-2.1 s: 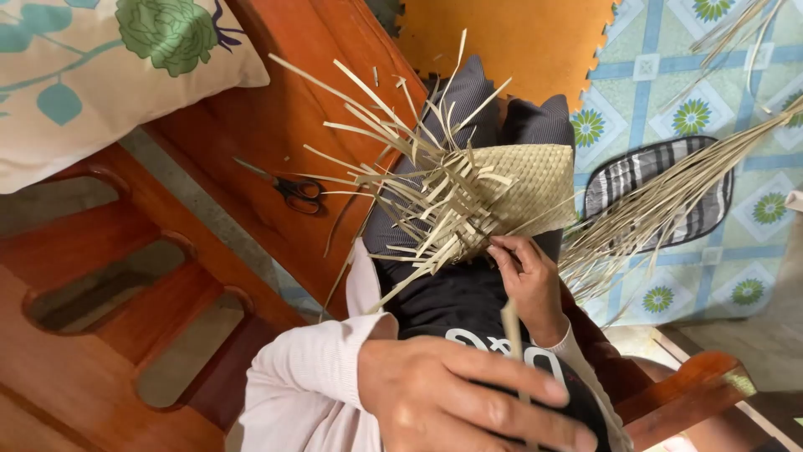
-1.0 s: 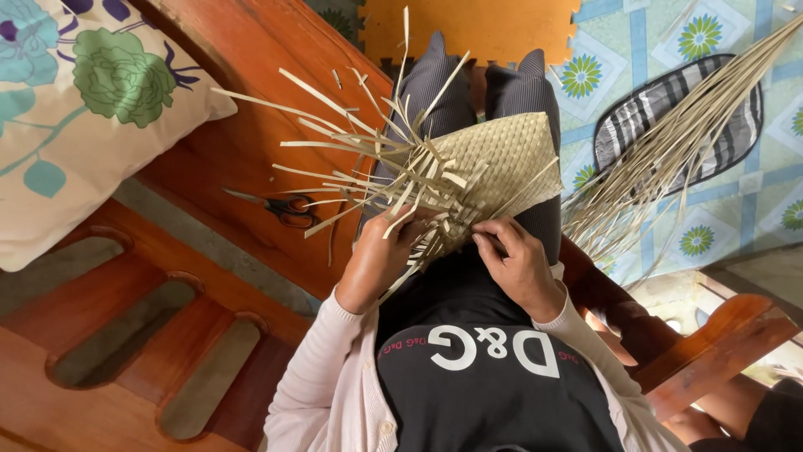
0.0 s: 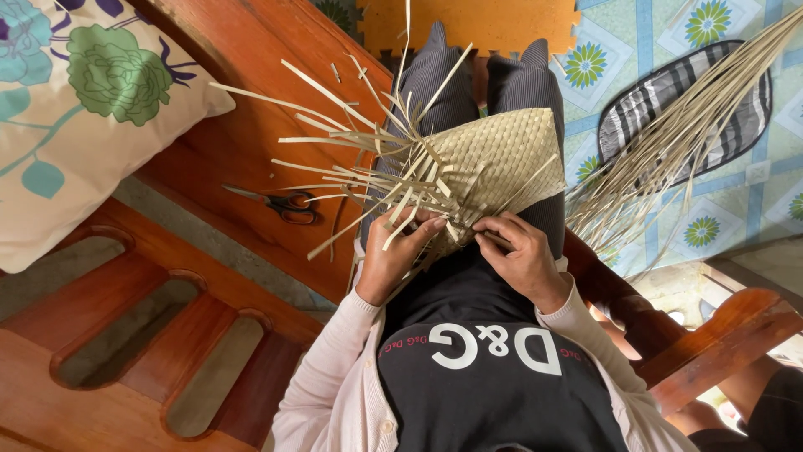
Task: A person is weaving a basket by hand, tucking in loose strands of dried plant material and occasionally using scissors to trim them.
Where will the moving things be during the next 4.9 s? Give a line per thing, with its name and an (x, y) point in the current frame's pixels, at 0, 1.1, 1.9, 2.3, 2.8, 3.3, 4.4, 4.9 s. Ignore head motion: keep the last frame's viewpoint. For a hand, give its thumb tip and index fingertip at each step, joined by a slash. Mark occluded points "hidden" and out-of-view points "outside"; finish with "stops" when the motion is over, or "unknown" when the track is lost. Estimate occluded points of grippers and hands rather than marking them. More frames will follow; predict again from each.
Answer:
left hand: (444, 222)/(439, 219) (445, 223)/(440, 218) (451, 214)/(442, 215) (456, 221)/(446, 215) (441, 220)/(434, 214) (430, 222)/(404, 221) (432, 250)/(437, 257) (421, 212)/(398, 191)

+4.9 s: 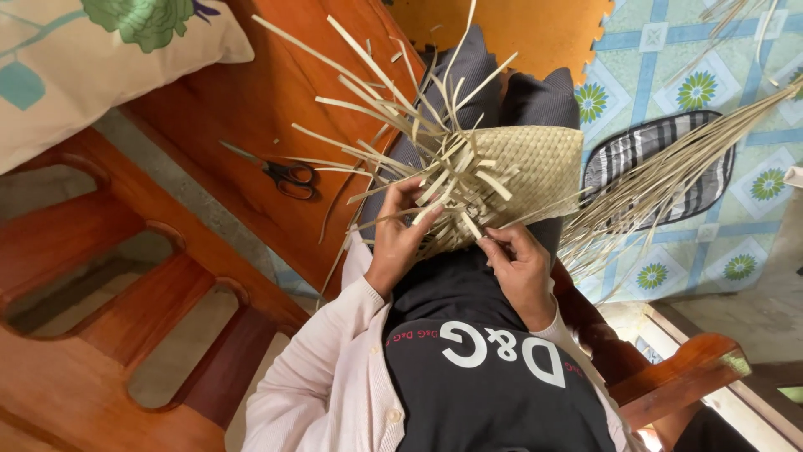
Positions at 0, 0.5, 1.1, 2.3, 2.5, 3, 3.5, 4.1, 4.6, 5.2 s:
partly woven straw basket: (499, 180) (504, 179) (504, 177) (503, 167) (497, 169) (497, 181) (485, 186) (483, 186) (484, 185) (487, 178)
left hand: (440, 207)/(420, 181) (493, 218)/(456, 180) (470, 210)/(455, 195) (476, 210)/(456, 187) (470, 207)/(453, 187) (479, 211)/(468, 174) (469, 205)/(462, 168) (463, 205)/(452, 172) (462, 206)/(451, 171) (446, 191)/(451, 191)
right hand: (485, 239)/(491, 230) (479, 238)/(481, 235) (488, 241)/(480, 223) (493, 243)/(487, 219) (500, 262)/(502, 257) (472, 191)/(459, 184) (446, 178)/(447, 178) (434, 154)/(435, 156) (426, 159)/(431, 151) (476, 214)/(487, 213)

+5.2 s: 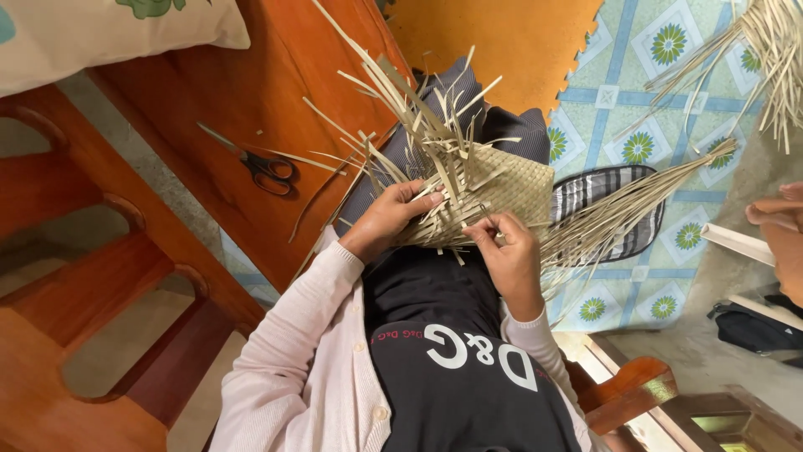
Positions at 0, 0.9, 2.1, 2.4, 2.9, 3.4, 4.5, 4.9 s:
left hand: (441, 201)/(443, 201) (420, 211)/(409, 188) (447, 218)/(440, 201) (448, 213)/(440, 198) (465, 217)/(453, 197) (462, 220)/(454, 212) (460, 217)/(452, 221) (454, 205)/(451, 216)
right hand: (465, 226)/(476, 227) (465, 229)/(469, 234) (477, 245)/(472, 229) (476, 248)/(470, 233) (477, 247)/(472, 231) (472, 246)/(467, 231) (473, 252)/(463, 234) (466, 246)/(465, 233)

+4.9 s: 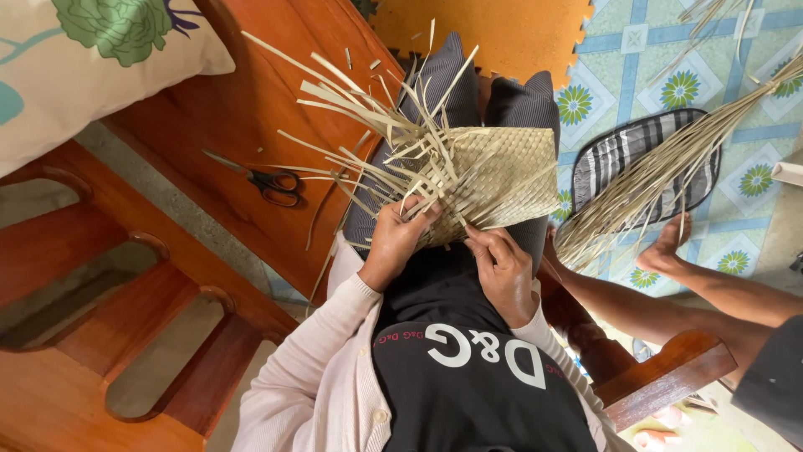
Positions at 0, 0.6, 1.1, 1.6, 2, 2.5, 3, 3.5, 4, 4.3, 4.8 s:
short dried leaf strip: (305, 169) (305, 169) (305, 169) (305, 169) (305, 169) (305, 169) (305, 169) (305, 169) (305, 169) (306, 171) (252, 150)
left hand: (443, 199)/(442, 211) (438, 212)/(439, 223) (441, 211)/(441, 228) (424, 214)/(425, 190) (442, 209)/(417, 224) (431, 204)/(427, 215) (449, 207)/(441, 218) (446, 210)/(442, 216) (373, 189)/(385, 186) (280, 178)/(287, 182) (246, 146)/(249, 152)
right hand: (467, 237)/(462, 225) (467, 237)/(465, 231) (470, 236)/(472, 235) (467, 233)/(474, 231) (467, 234)/(474, 235) (469, 236)/(473, 231) (466, 237)/(475, 231) (468, 233)/(481, 227) (463, 239)/(473, 218) (472, 219)/(482, 200) (466, 222)/(477, 206)

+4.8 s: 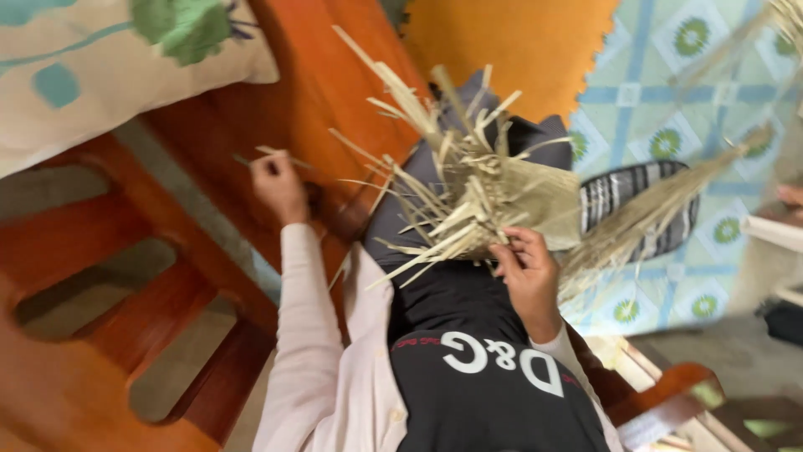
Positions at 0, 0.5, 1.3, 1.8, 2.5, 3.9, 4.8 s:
partly woven straw basket: (508, 207) (515, 209) (526, 210) (524, 211) (524, 212) (527, 210) (523, 205)
short dried leaf strip: (284, 157) (463, 239) hidden hidden hidden hidden hidden
left hand: (279, 152)/(280, 158) (471, 244)/(463, 243) (479, 231)/(477, 227) (483, 234)/(475, 228) (484, 232)/(478, 225) (485, 234)/(475, 220) (485, 244)/(472, 230)
right hand: (496, 245)/(508, 232) (493, 250)/(506, 239) (499, 260)/(508, 253) (496, 261)/(507, 254) (495, 262)/(505, 256) (495, 267)/(504, 260) (496, 263)/(500, 254)

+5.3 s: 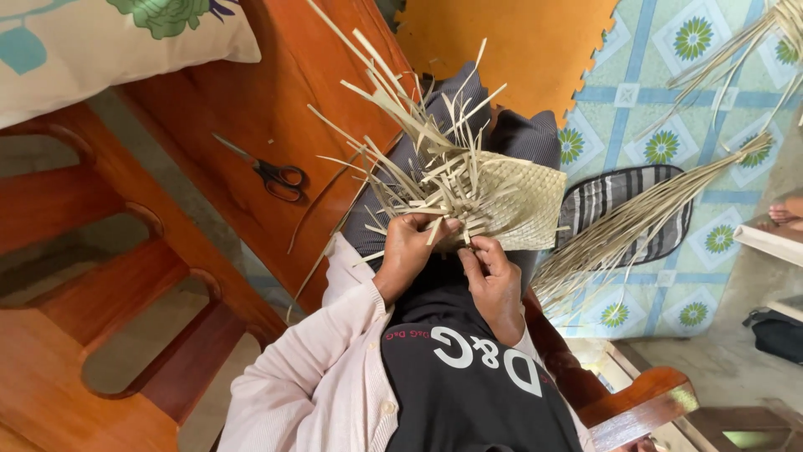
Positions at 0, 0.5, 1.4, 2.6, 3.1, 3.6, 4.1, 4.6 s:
partly woven straw basket: (494, 198) (492, 197) (487, 194) (476, 213) (474, 216) (473, 216) (469, 215) (478, 209)
right hand: (467, 253)/(472, 245) (472, 261)/(468, 236) (491, 284)/(494, 279) (439, 187)/(447, 181) (441, 193)/(443, 189) (437, 176)/(447, 173) (447, 192)/(443, 179) (478, 243)/(463, 235)

